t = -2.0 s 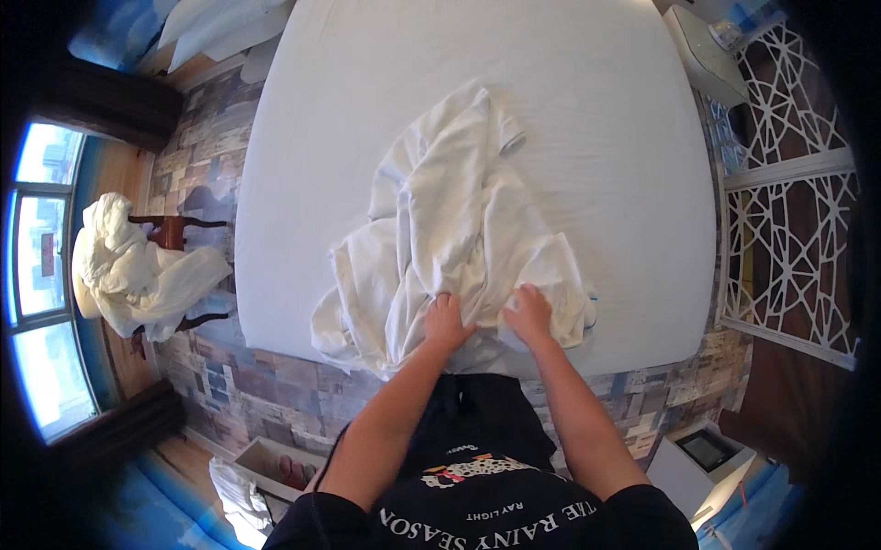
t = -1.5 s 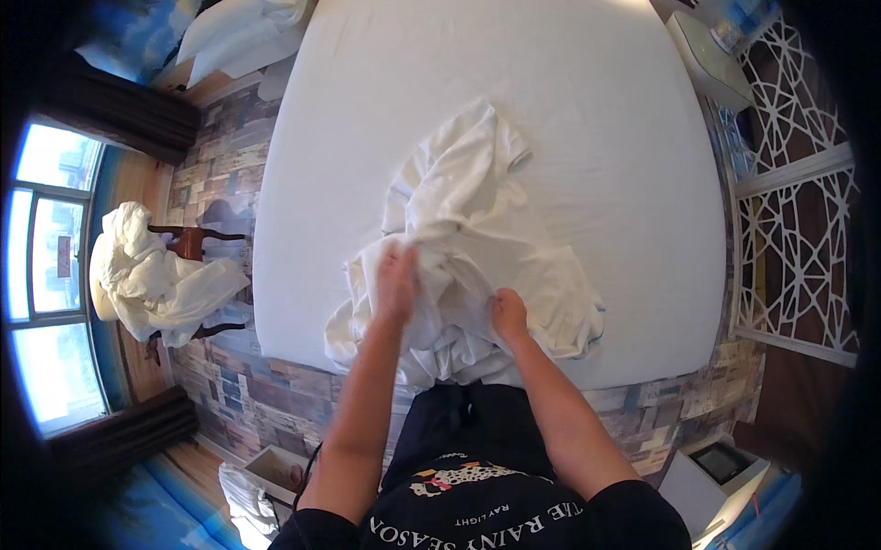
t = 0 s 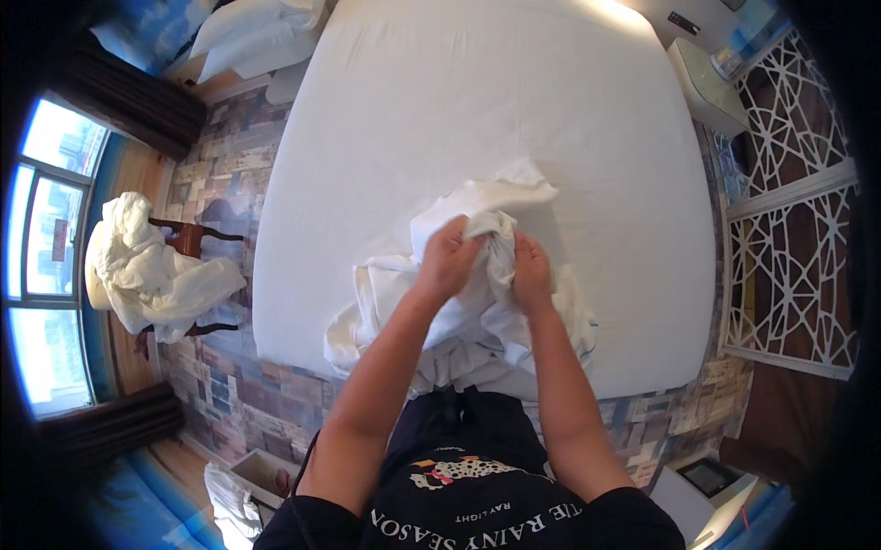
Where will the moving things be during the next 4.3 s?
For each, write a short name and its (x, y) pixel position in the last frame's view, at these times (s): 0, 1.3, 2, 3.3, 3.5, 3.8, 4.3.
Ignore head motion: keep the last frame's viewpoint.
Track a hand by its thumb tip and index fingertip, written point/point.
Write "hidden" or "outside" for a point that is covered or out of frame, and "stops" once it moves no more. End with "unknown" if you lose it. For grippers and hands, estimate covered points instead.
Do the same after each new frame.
white duvet cover with blue stripe: (465, 272) (471, 293) (480, 264) (485, 194) (478, 226) (464, 252) (468, 246)
left hand: (477, 233)/(478, 237) (471, 356)/(472, 346) (291, 266)/(297, 279) (441, 108)/(414, 83) (454, 248)/(446, 234) (436, 375)/(418, 364) (379, 318)/(379, 321)
right hand: (519, 238)/(510, 253) (489, 364)/(507, 364) (677, 310)/(666, 299) (568, 112)/(582, 93) (517, 255)/(519, 253) (502, 358)/(511, 355) (616, 280)/(628, 274)

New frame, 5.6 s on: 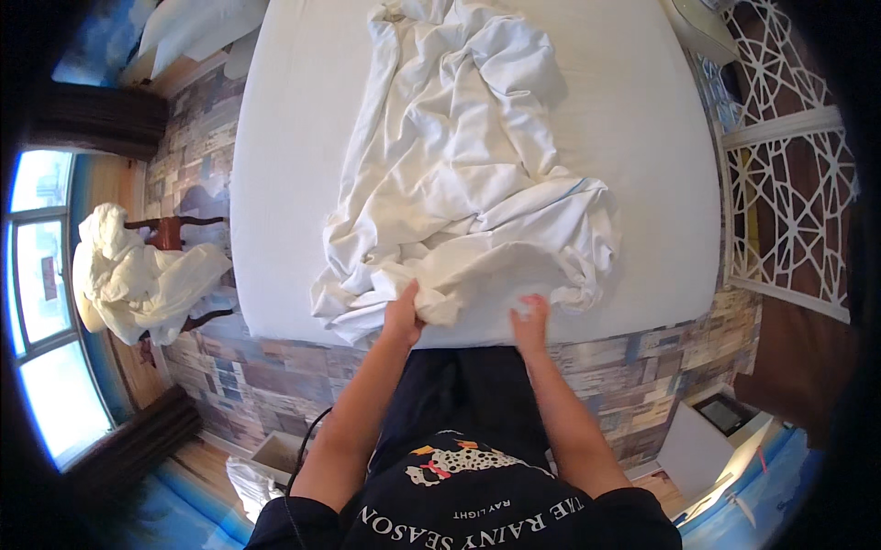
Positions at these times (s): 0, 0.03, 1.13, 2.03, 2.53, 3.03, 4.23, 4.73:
white duvet cover with blue stripe: (461, 179) (462, 179) (472, 256) (474, 272) (477, 264) (478, 269) (463, 250) (426, 239)
left hand: (412, 281)/(417, 281) (414, 285)/(420, 284) (508, 381)/(502, 358) (483, 390)/(486, 383) (480, 391)/(479, 379) (480, 378)/(482, 378) (429, 334)/(428, 316) (384, 315)/(384, 304)
right hand: (511, 312)/(526, 295) (498, 311)/(509, 296) (557, 348)/(537, 331) (502, 385)/(499, 375) (508, 372)/(505, 365) (492, 390)/(496, 382) (501, 380)/(538, 364) (449, 371)/(459, 348)

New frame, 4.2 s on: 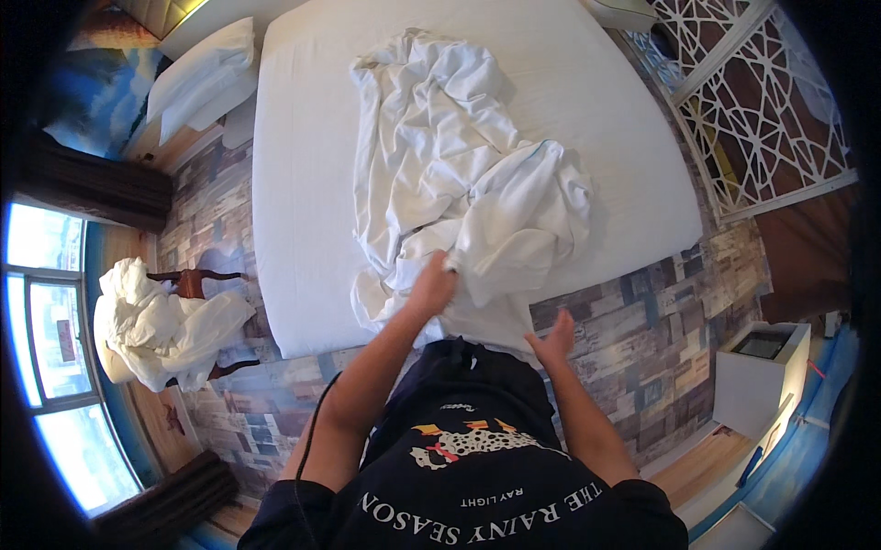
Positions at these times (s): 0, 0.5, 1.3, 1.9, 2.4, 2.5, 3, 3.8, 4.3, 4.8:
white duvet cover with blue stripe: (461, 192) (432, 184) (420, 178) (395, 192) (390, 186) (388, 186) (391, 178) (410, 159) (405, 160) (408, 183)
left hand: (450, 269)/(446, 258) (409, 272)/(407, 265) (354, 279)/(357, 273) (331, 279)/(330, 270) (332, 284)/(330, 280) (310, 277)/(310, 271) (322, 268)/(308, 255) (367, 258)/(364, 257) (361, 218)/(373, 218) (326, 236)/(344, 240)
right hand: (529, 337)/(559, 312) (472, 274)/(475, 257) (410, 243)/(409, 234) (367, 251)/(355, 237) (366, 225)/(356, 213) (381, 227)/(371, 215) (398, 181)/(389, 170) (401, 178)/(388, 165) (405, 288)/(399, 262) (358, 318)/(363, 308)

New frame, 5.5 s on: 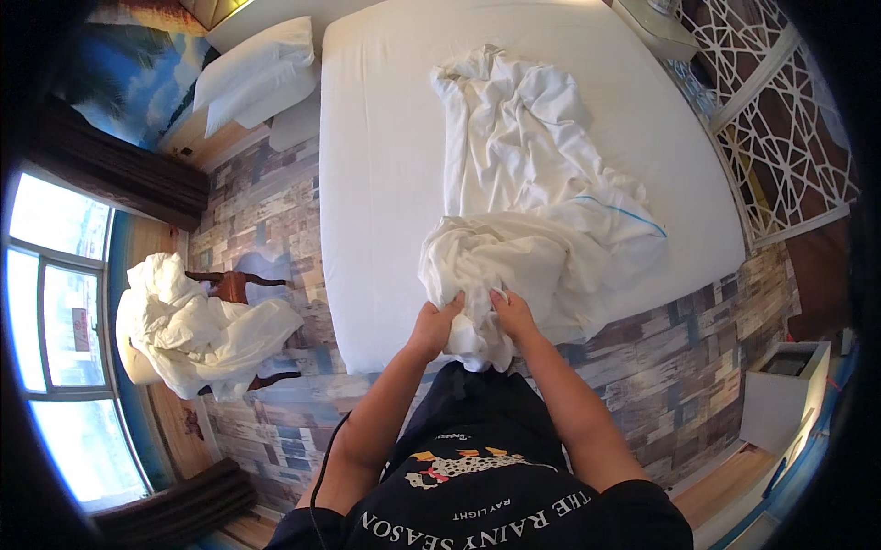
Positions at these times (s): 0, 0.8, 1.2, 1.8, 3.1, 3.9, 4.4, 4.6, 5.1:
white duvet cover with blue stripe: (530, 213) (523, 225) (482, 206) (513, 190) (504, 196) (486, 175) (479, 181) (458, 179) (480, 183)
left hand: (458, 293)/(460, 293) (422, 279)/(433, 277) (342, 239)/(363, 231) (419, 260)/(444, 247) (396, 199)/(388, 189) (405, 297)/(409, 284) (414, 298)/(412, 270) (399, 253)/(372, 231) (392, 216)/(436, 208)
right hand: (497, 291)/(501, 299) (500, 318)/(500, 313) (494, 273)/(513, 237) (466, 244)/(458, 242) (515, 350)/(517, 348) (504, 196)/(491, 205) (494, 172)/(477, 169) (546, 136)/(519, 120) (515, 219)/(482, 207)

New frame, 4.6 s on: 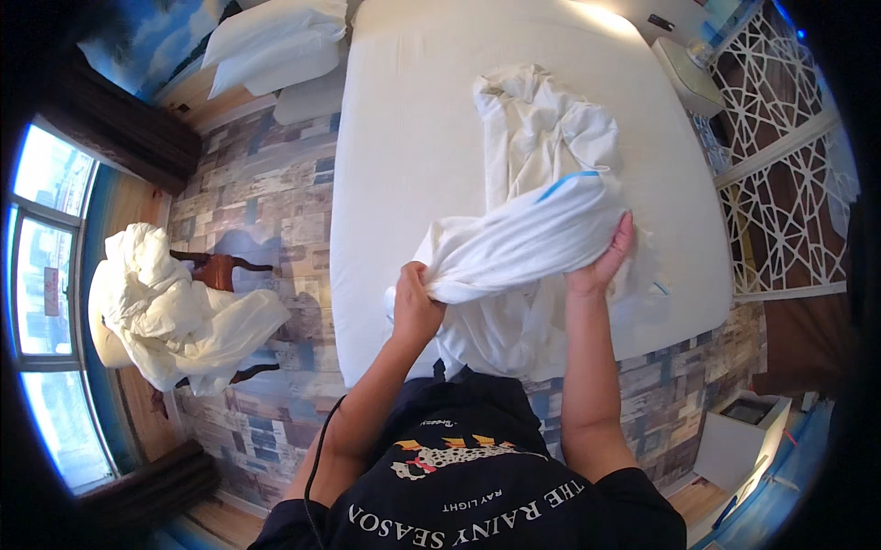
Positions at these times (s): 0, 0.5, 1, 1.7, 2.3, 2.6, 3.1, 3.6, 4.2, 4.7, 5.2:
white duvet cover with blue stripe: (530, 234) (546, 240) (551, 237) (511, 234) (523, 229) (525, 227) (530, 229) (517, 225) (498, 234) (526, 242) (520, 244)
left hand: (443, 291)/(417, 262) (447, 253)/(491, 250) (436, 230)/(476, 228) (450, 283)/(481, 281) (444, 259)/(479, 253) (453, 273)/(486, 273) (447, 239)/(480, 232) (384, 246)/(442, 226) (372, 271)/(419, 251) (446, 234)/(491, 229) (394, 305)/(443, 289)
right hand: (628, 218)/(606, 193) (578, 287)/(545, 266) (557, 293)/(522, 277) (618, 288)/(615, 255) (545, 307)/(507, 294) (537, 268)/(513, 259) (565, 303)/(536, 280) (571, 288)/(550, 273) (564, 238)/(531, 224) (586, 326)/(554, 299) (564, 243)/(524, 225)

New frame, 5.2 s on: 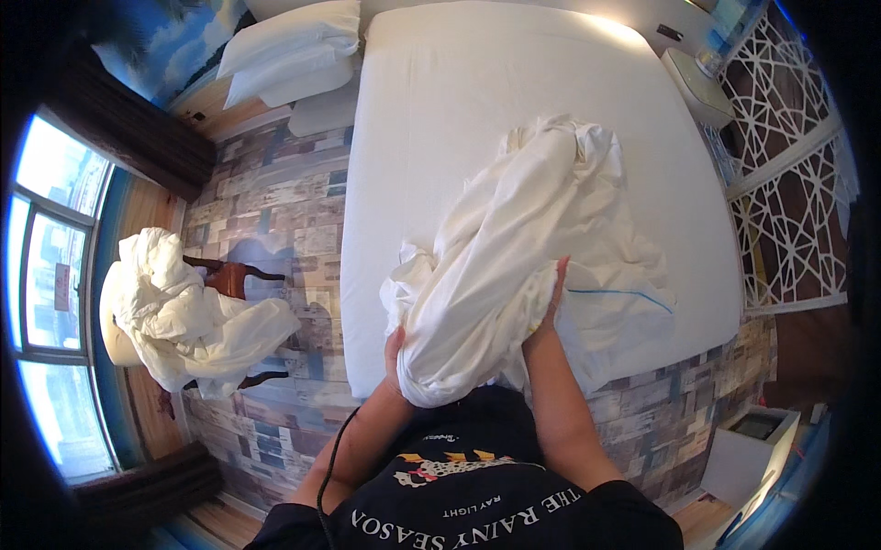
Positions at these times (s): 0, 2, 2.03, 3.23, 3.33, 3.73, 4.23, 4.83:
white duvet cover with blue stripe: (523, 261) (498, 235) (498, 239) (478, 246) (485, 244) (482, 243) (491, 259) (483, 250)
left hand: (397, 320)/(446, 305) (434, 207)/(441, 215) (438, 220)/(444, 228) (357, 305)/(356, 314) (373, 299)/(371, 307) (387, 293)/(397, 294) (380, 349)/(380, 347) (461, 295)/(438, 283)
right hand: (568, 260)/(528, 242) (517, 170)/(504, 181) (507, 188)/(497, 197) (492, 254)/(496, 253) (450, 276)/(455, 274) (457, 289)/(461, 276) (461, 335)/(469, 331) (561, 228)/(548, 227)

